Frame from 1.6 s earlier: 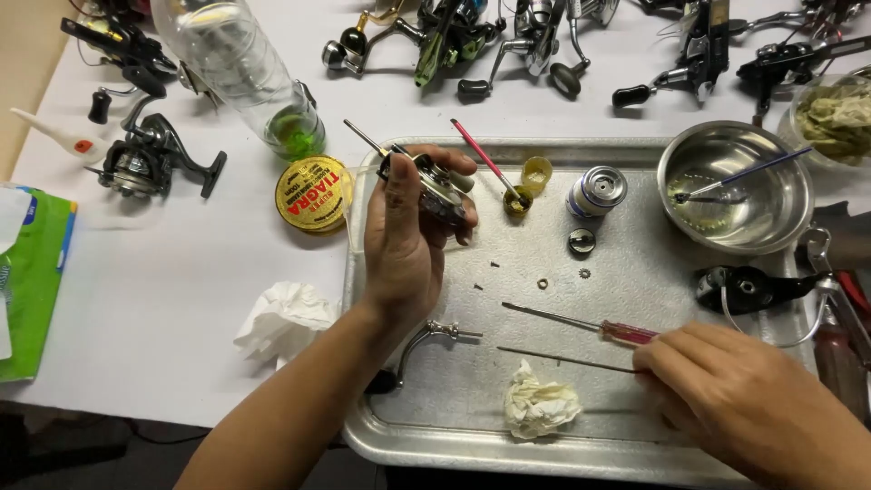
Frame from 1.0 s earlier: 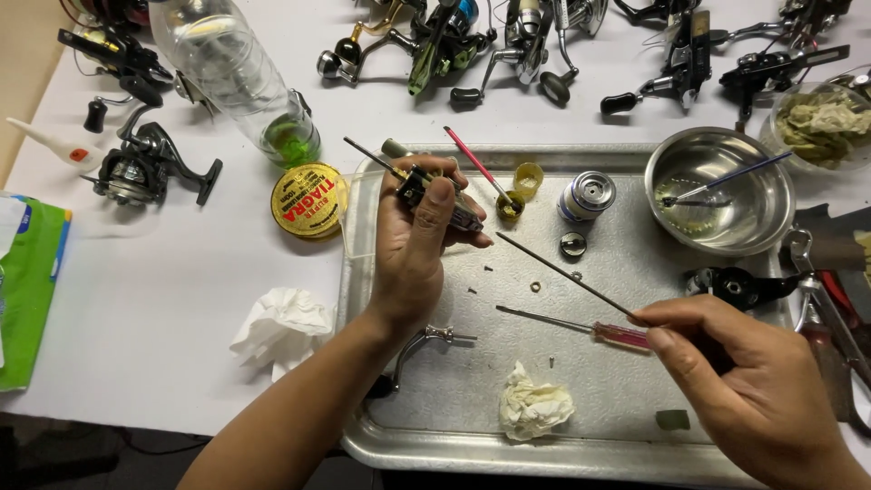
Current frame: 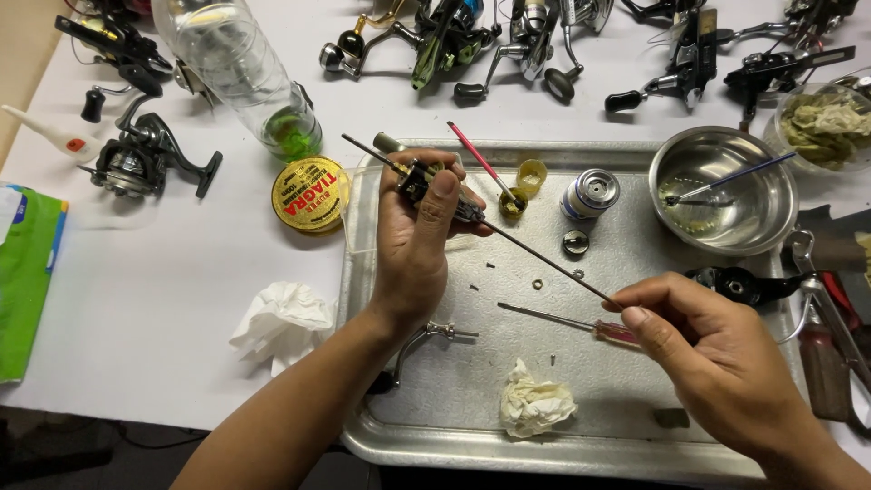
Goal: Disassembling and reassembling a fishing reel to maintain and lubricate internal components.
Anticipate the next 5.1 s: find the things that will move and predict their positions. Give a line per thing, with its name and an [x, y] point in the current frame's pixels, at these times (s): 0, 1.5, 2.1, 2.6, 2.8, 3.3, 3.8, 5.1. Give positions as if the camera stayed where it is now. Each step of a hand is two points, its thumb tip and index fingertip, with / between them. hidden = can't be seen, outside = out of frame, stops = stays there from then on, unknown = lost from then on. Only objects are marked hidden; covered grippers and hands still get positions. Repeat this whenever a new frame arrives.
olive-silver fishing reel body: [435, 193] [405, 158] stops
long screwdriver with clear yellowish handle: [596, 293] [569, 215] [562, 210] [561, 212] [562, 205] [561, 210] [561, 208] [572, 223]
curved chrome reel cover: [471, 212] [433, 177] stops
left hand: [445, 179]/[447, 165] [403, 161]/[404, 134] [400, 154]/[401, 130] [395, 153]/[396, 130] [394, 152]/[392, 130] [392, 155]/[386, 129] [393, 156]/[353, 136] [401, 151]/[399, 130]
right hand: [631, 314]/[613, 311] [592, 226]/[601, 218] [588, 224]/[621, 199] [600, 220]/[618, 200] [589, 218]/[628, 210] [603, 214]/[628, 202] [587, 228]/[625, 207] [591, 239]/[591, 232]

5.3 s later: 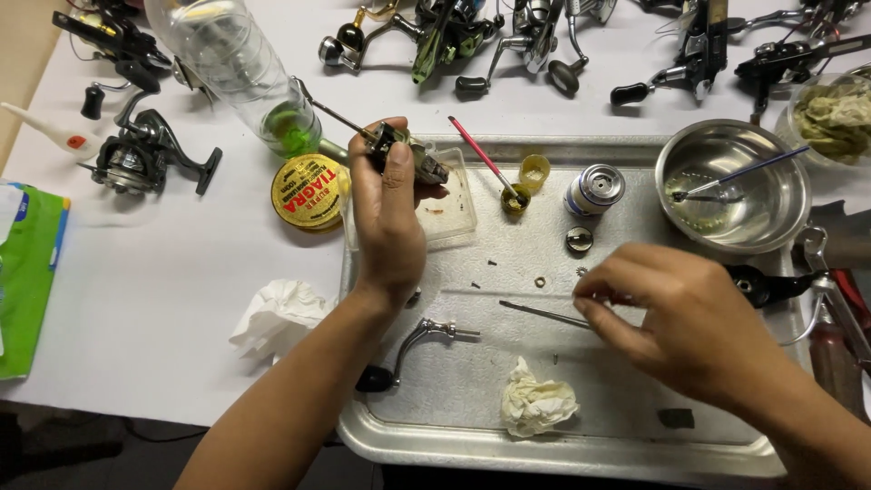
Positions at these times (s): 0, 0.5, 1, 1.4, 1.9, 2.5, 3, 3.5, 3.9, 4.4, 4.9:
olive-silver fishing reel body: [408, 155] [429, 163] [431, 166] [419, 163] [354, 175] [369, 191] [401, 195] [414, 202] [428, 214] [427, 222] [442, 220]
long screwdriver with clear yellowish handle: [572, 298] [573, 361] stops
screwdriver with pink-red handle: [578, 323] [578, 323] [578, 323] [578, 323] [578, 323] [578, 323] [588, 324] [608, 299] [573, 297] [619, 307] [593, 301]
curved chrome reel cover: [435, 173] [457, 187] [460, 191] [454, 187] [453, 191] [453, 194] [453, 194] hidden hidden hidden hidden
left hand: [396, 150]/[376, 120] [411, 153]/[427, 137] [417, 156]/[443, 150] [404, 151]/[420, 138] [306, 169]/[349, 135] [329, 182]/[372, 142] [379, 175]/[396, 169] [390, 180]/[421, 180] [386, 178]/[435, 190] [398, 176]/[437, 192] [415, 181]/[446, 192]
right hand: [583, 307]/[587, 301] [590, 368]/[597, 362] [478, 233]/[467, 177] [445, 190]/[436, 169] [444, 181]/[434, 174] [477, 182]/[477, 177] [618, 340]/[623, 320] [655, 322]/[638, 301] [618, 309]/[602, 309] [648, 320]/[639, 304] [626, 324]/[619, 302]

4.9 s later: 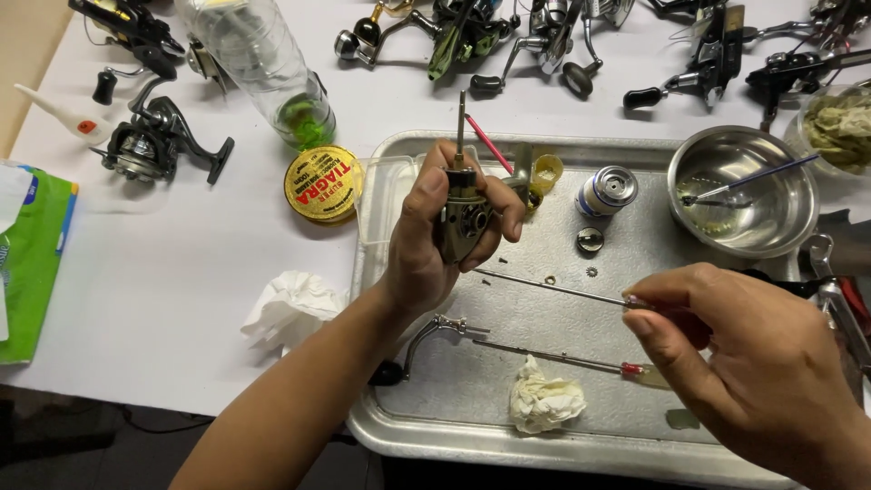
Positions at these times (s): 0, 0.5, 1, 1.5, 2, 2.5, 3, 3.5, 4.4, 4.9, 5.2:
olive-silver fishing reel body: [464, 214] [468, 217] [466, 216] [467, 215] [473, 212] [478, 204] [476, 195] [480, 194] [490, 197] stops
screwdriver with pink-red handle: [607, 299] [596, 298] [595, 294] [595, 292] [585, 290] [582, 269] [585, 253] [589, 255] [584, 258] [587, 261] [593, 255]
left hand: [440, 174]/[467, 187] [449, 179]/[464, 189] [450, 176]/[466, 188] [449, 179]/[467, 188] [458, 186]/[479, 182] [463, 190]/[483, 179] [466, 173]/[474, 173] [469, 169]/[476, 174] [483, 176]/[483, 181] stops
right hand: [641, 321]/[632, 301] [623, 320]/[624, 298] [624, 317]/[624, 297] [626, 317]/[624, 294] [604, 316]/[612, 293] [606, 281]/[617, 253] [585, 271]/[611, 259] [583, 271]/[603, 252] [571, 263]/[598, 266] [567, 259]/[581, 263] [569, 258]/[580, 255]

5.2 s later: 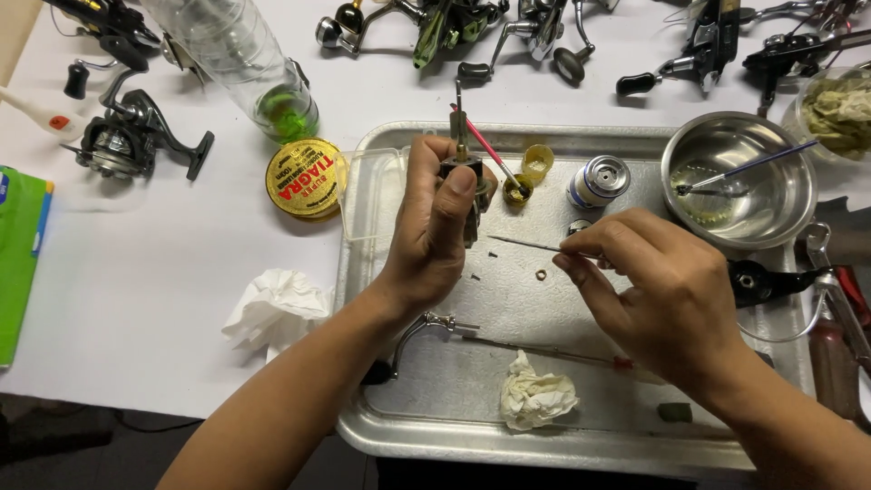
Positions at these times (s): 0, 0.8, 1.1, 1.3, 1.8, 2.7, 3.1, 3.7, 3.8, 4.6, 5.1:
olive-silver fishing reel body: [471, 191] [468, 176] [485, 180] [503, 193] [564, 307] [567, 279] [561, 270] [564, 294] [566, 296] [563, 281] [564, 295]
screwdriver with pink-red handle: [578, 253] [578, 331] [586, 330] [587, 333] [598, 335] [624, 338] stops
left hand: [465, 170]/[464, 174] [459, 171]/[468, 150] [473, 185]/[473, 156] [497, 220]/[487, 173] [579, 343]/[575, 307] [555, 266]/[585, 221] [553, 248]/[570, 234] [558, 278]/[577, 258] [564, 280]/[584, 261] [556, 254]/[571, 241] [566, 267]/[585, 258]
right hand: [557, 253]/[569, 251] [569, 325]/[587, 326] [574, 328]/[588, 329] [564, 319]/[571, 308] [597, 288]/[585, 261] [601, 287]/[602, 260] [567, 319]/[569, 249] [559, 338]/[586, 286] [561, 339]/[589, 289] [567, 322]/[581, 272] [576, 329]/[588, 292]

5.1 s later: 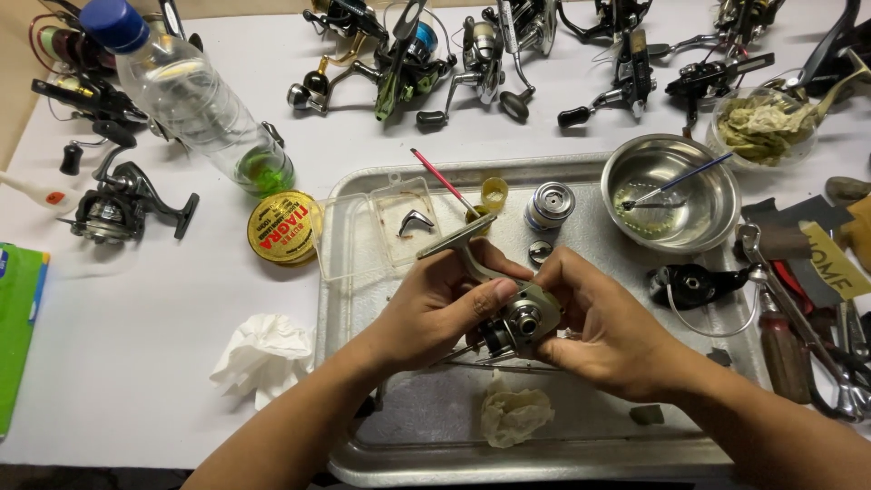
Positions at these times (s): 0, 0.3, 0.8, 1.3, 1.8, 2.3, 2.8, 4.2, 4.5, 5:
olive-silver fishing reel body: [519, 313] [512, 307] [501, 285] [498, 282] [497, 283] [499, 290] [500, 291] [499, 292] [498, 303] [515, 273]
left hand: [510, 287]/[529, 277] [501, 277]/[519, 272] [484, 254]/[494, 257] [479, 243]/[491, 253] [476, 240]/[496, 251] [480, 250]/[500, 260] [484, 253]/[497, 268] [484, 251]/[509, 255] [476, 252]/[523, 232] [476, 265]/[512, 208]
right hand: [537, 344]/[542, 308] [523, 349]/[525, 298] [520, 323]/[518, 260] [523, 319]/[517, 260] [523, 314]/[519, 262] [518, 315]/[518, 273] [520, 312]/[511, 276] [522, 318]/[516, 278] [518, 326]/[497, 292] [522, 307]/[515, 254]

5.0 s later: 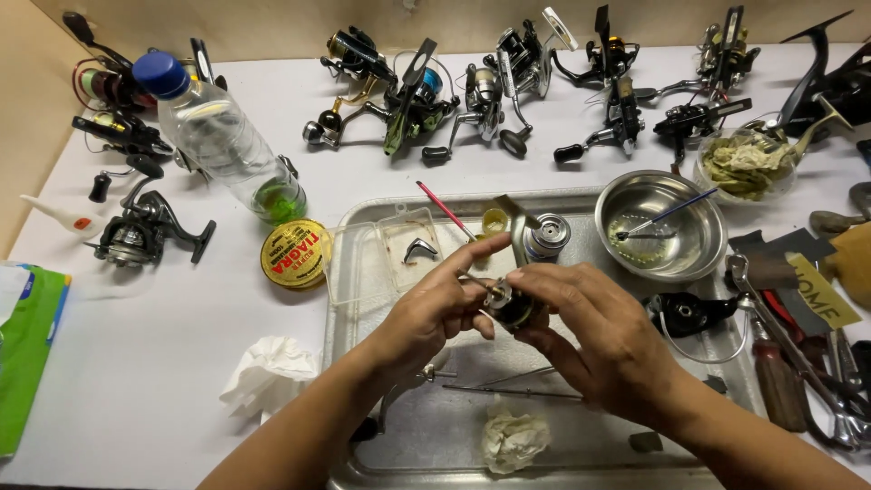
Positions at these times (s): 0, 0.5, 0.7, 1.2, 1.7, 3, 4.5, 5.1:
olive-silver fishing reel body: [516, 299] [518, 294] [518, 295] [507, 285] [479, 267] [473, 268] [472, 264] [481, 272]
screwdriver with pink-red handle: [544, 370] [544, 370] [544, 370] [544, 370] [553, 362] [580, 364] [580, 374] [579, 393]
left hand: [479, 292]/[512, 239] [504, 319]/[514, 268] [501, 312]/[507, 265] [496, 298]/[519, 248] [466, 271]/[500, 238] [477, 294]/[490, 241] [473, 284]/[484, 220] [477, 296]/[495, 219]
right hand: [522, 332]/[515, 282] [525, 337]/[522, 270] [530, 337]/[521, 272] [527, 330]/[524, 267] [578, 365]/[570, 355] [618, 397]/[594, 389] [601, 393]/[584, 380] [576, 386]/[575, 357]

